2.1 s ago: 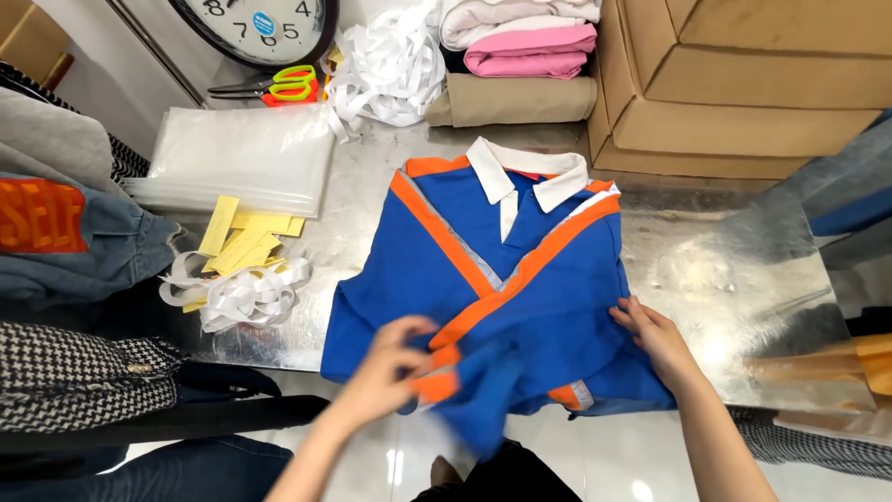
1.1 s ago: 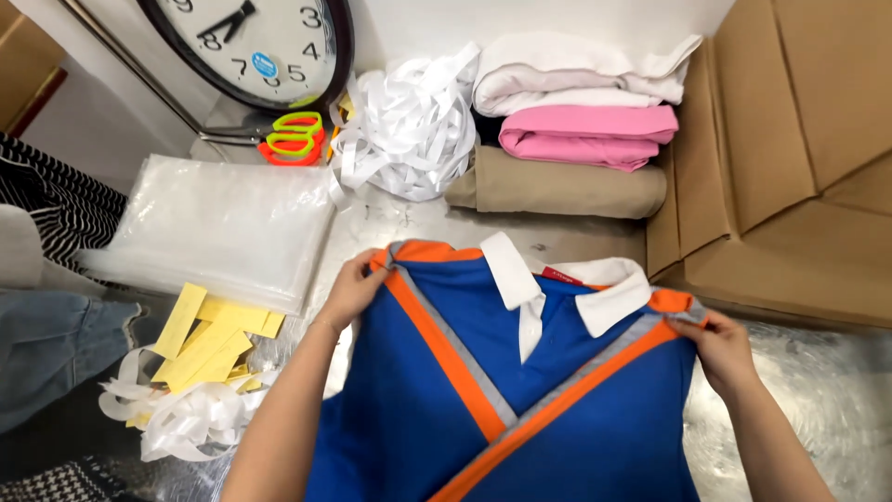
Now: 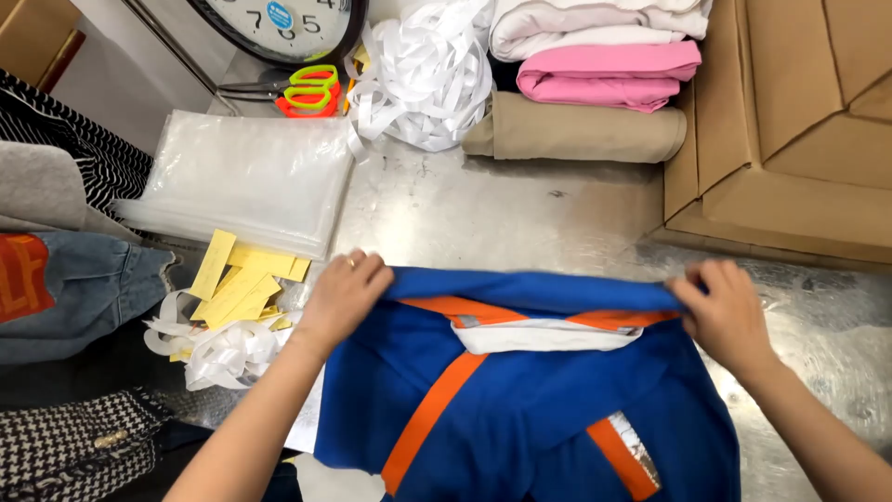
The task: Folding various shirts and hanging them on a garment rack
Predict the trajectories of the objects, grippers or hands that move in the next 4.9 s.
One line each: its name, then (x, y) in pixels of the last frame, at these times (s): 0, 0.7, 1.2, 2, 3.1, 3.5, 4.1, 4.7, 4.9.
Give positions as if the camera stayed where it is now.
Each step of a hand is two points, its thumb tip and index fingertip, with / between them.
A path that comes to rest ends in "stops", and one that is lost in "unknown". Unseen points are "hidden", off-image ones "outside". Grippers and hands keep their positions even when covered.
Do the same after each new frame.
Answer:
blue polo shirt with orange stripes: (527, 383) (534, 400) (535, 393) (530, 388) (539, 388) (531, 416) (531, 433) (620, 443) (649, 412)
left hand: (375, 279)/(381, 278) (406, 347)/(408, 289) (397, 343)/(410, 333) (407, 345)/(398, 299) (401, 348)/(402, 307) (379, 455)/(392, 423) (440, 428)/(421, 353) (593, 435)/(601, 427) (732, 491)/(760, 439)
right hand: (692, 298)/(674, 285) (643, 371)/(625, 308) (675, 344)/(660, 328) (648, 367)/(634, 314) (653, 392)/(654, 336) (654, 495)/(669, 446) (519, 445)/(529, 392) (584, 409)/(553, 384) (581, 430)/(568, 415)

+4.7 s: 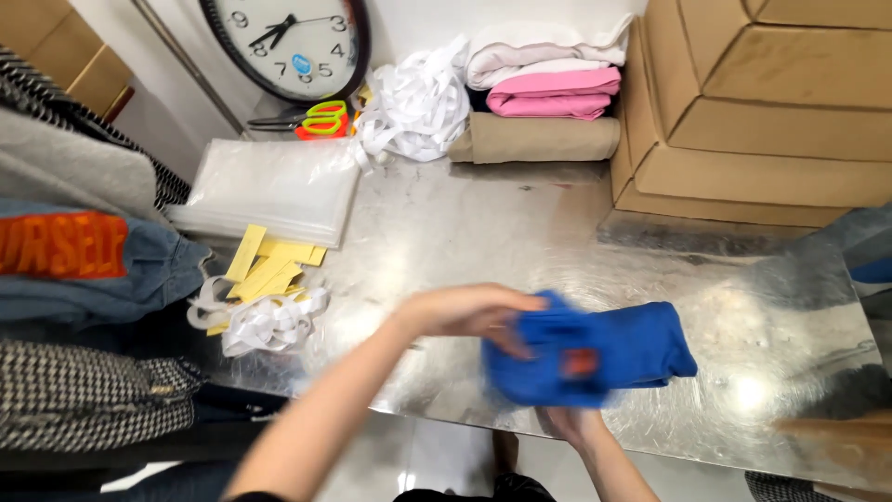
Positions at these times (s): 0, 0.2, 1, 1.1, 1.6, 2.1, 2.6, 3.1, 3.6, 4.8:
blue polo shirt with orange stripes: (585, 351) (611, 338) (598, 346) (598, 347) (614, 353) (604, 343) (571, 346) (534, 116) (558, 59) (559, 34)
left hand: (550, 306)/(563, 322) (668, 367)/(685, 327) (686, 355)/(700, 341) (694, 351)/(706, 340) (662, 297)/(654, 268) (641, 369)/(640, 318) (520, 344)/(496, 331) (486, 86)/(443, 104) (536, 6)/(493, 18) (522, 173)/(507, 162)
right hand: (560, 346)/(536, 335) (562, 372)/(552, 366) (736, 399)/(735, 413) (735, 372)/(764, 365) (620, 357)/(630, 331) (654, 332)/(668, 304) (617, 334)/(634, 331) (580, 71)/(619, 100) (611, 40)/(637, 61) (757, 261)/(743, 251)

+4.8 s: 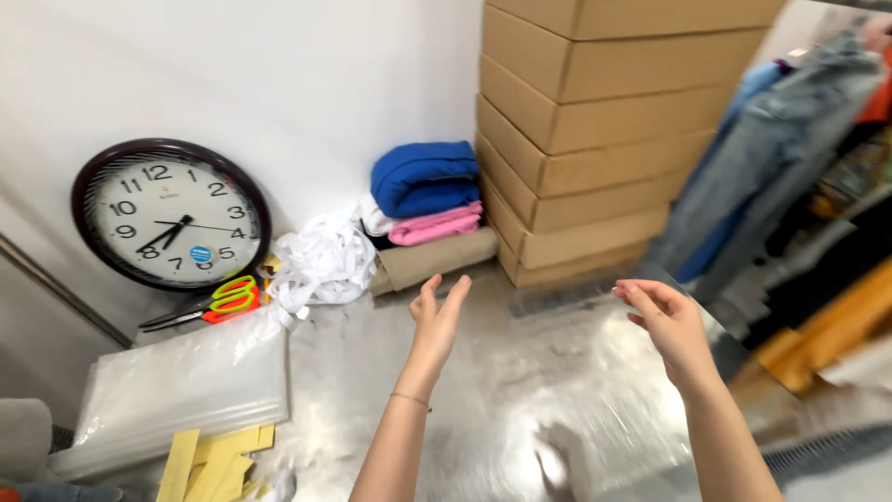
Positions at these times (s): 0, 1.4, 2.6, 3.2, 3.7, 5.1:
black and white gingham dress: (833, 457) (833, 457) outside outside outside outside
left hand: (464, 281)/(441, 278) outside outside outside outside outside
right hand: (631, 288)/(620, 285) outside outside outside outside outside

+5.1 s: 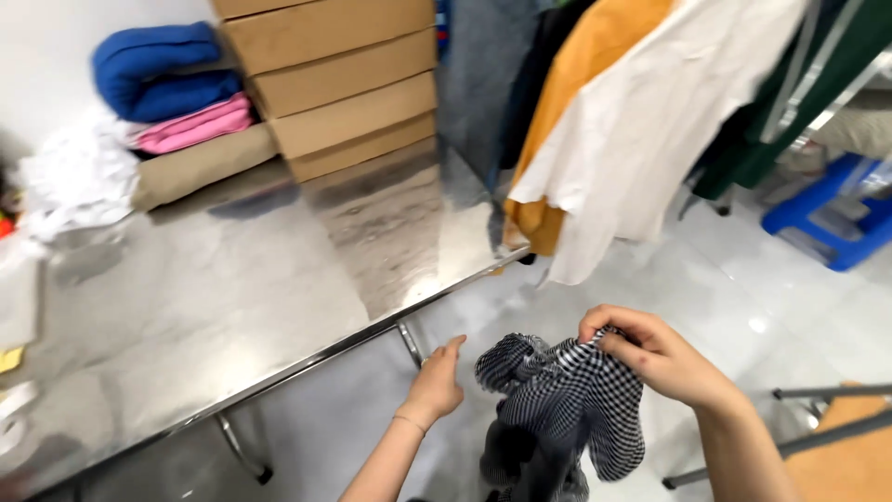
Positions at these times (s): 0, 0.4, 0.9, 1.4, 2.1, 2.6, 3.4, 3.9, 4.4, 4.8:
black and white gingham dress: (557, 416) (448, 462) (393, 450) (294, 413) (190, 263) (240, 283) (262, 280) (238, 285) (239, 300) (240, 304)
left hand: (449, 384)/(464, 338) (398, 416)/(417, 362) (185, 479)/(178, 464) outside outside (95, 295)/(77, 315) (170, 274)/(173, 284) (124, 298)/(129, 293) (126, 299)/(106, 304) (116, 276)/(113, 272)
right hand: (597, 337)/(584, 344) (506, 394)/(514, 429) (513, 404)/(497, 364) (528, 305)/(508, 278) (289, 141)/(287, 130) (301, 204)/(305, 192) (356, 226)/(397, 204) (330, 209)/(349, 211) (280, 221)/(296, 214) (295, 211)/(299, 202)

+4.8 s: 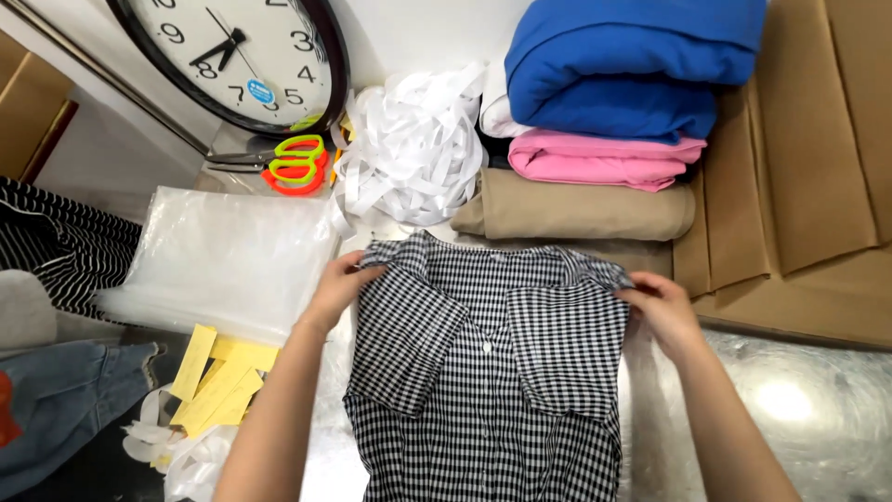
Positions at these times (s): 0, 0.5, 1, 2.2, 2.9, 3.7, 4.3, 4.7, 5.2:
black and white gingham dress: (488, 374) (488, 395) (481, 399) (483, 488) (494, 484) (505, 472) (530, 479) (530, 483) (546, 476)
left hand: (388, 271)/(385, 256) (384, 322)/(379, 290) (366, 325)/(378, 329) (366, 435)/(373, 425) (375, 387)/(386, 379) (392, 400)/(404, 382) (436, 404)/(433, 355) (438, 423)/(437, 398) (435, 418)/(438, 405)
right hand: (611, 291)/(620, 273) (603, 341)/(609, 299) (614, 366)/(596, 361) (610, 469)/(597, 441) (609, 407)/(591, 389) (612, 426)/(594, 406) (631, 481)/(658, 428) (631, 485)/(645, 459) outside/(663, 495)

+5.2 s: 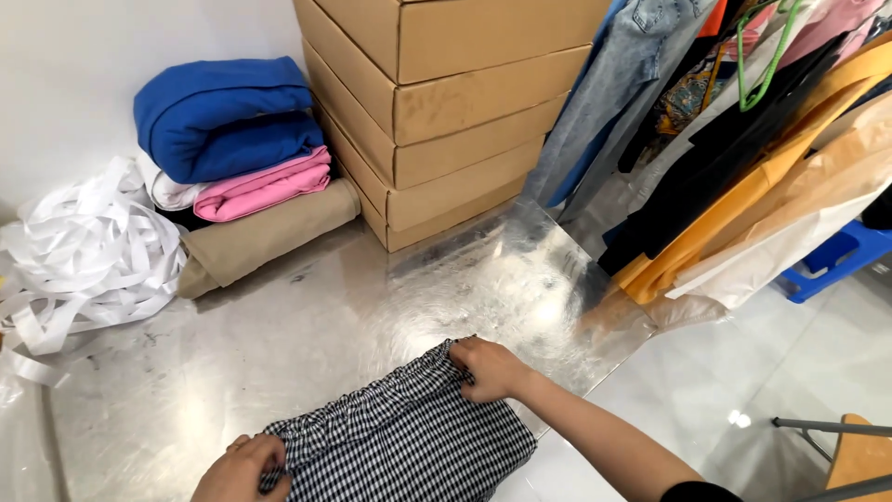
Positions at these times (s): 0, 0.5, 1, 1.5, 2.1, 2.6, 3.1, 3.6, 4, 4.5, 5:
black and white gingham dress: (397, 432) (409, 434) (422, 428) (427, 431) (399, 475) (408, 484) (398, 491) (399, 490) outside outside (390, 496)
left hand: (286, 484)/(281, 470) (310, 466)/(292, 439) (313, 462)/(301, 453) (343, 477)/(325, 437) (320, 501)/(306, 461) outside/(301, 486) outside outside/(288, 488) outside outside outside
right hand: (467, 388)/(462, 369) (458, 384)/(451, 350) (471, 396)/(462, 365) (465, 397)/(454, 366) (465, 419)/(472, 393) (477, 402)/(454, 372) (467, 424)/(467, 393) (464, 415)/(448, 385) (472, 455)/(473, 424) (469, 443)/(461, 411) (463, 412)/(464, 395)

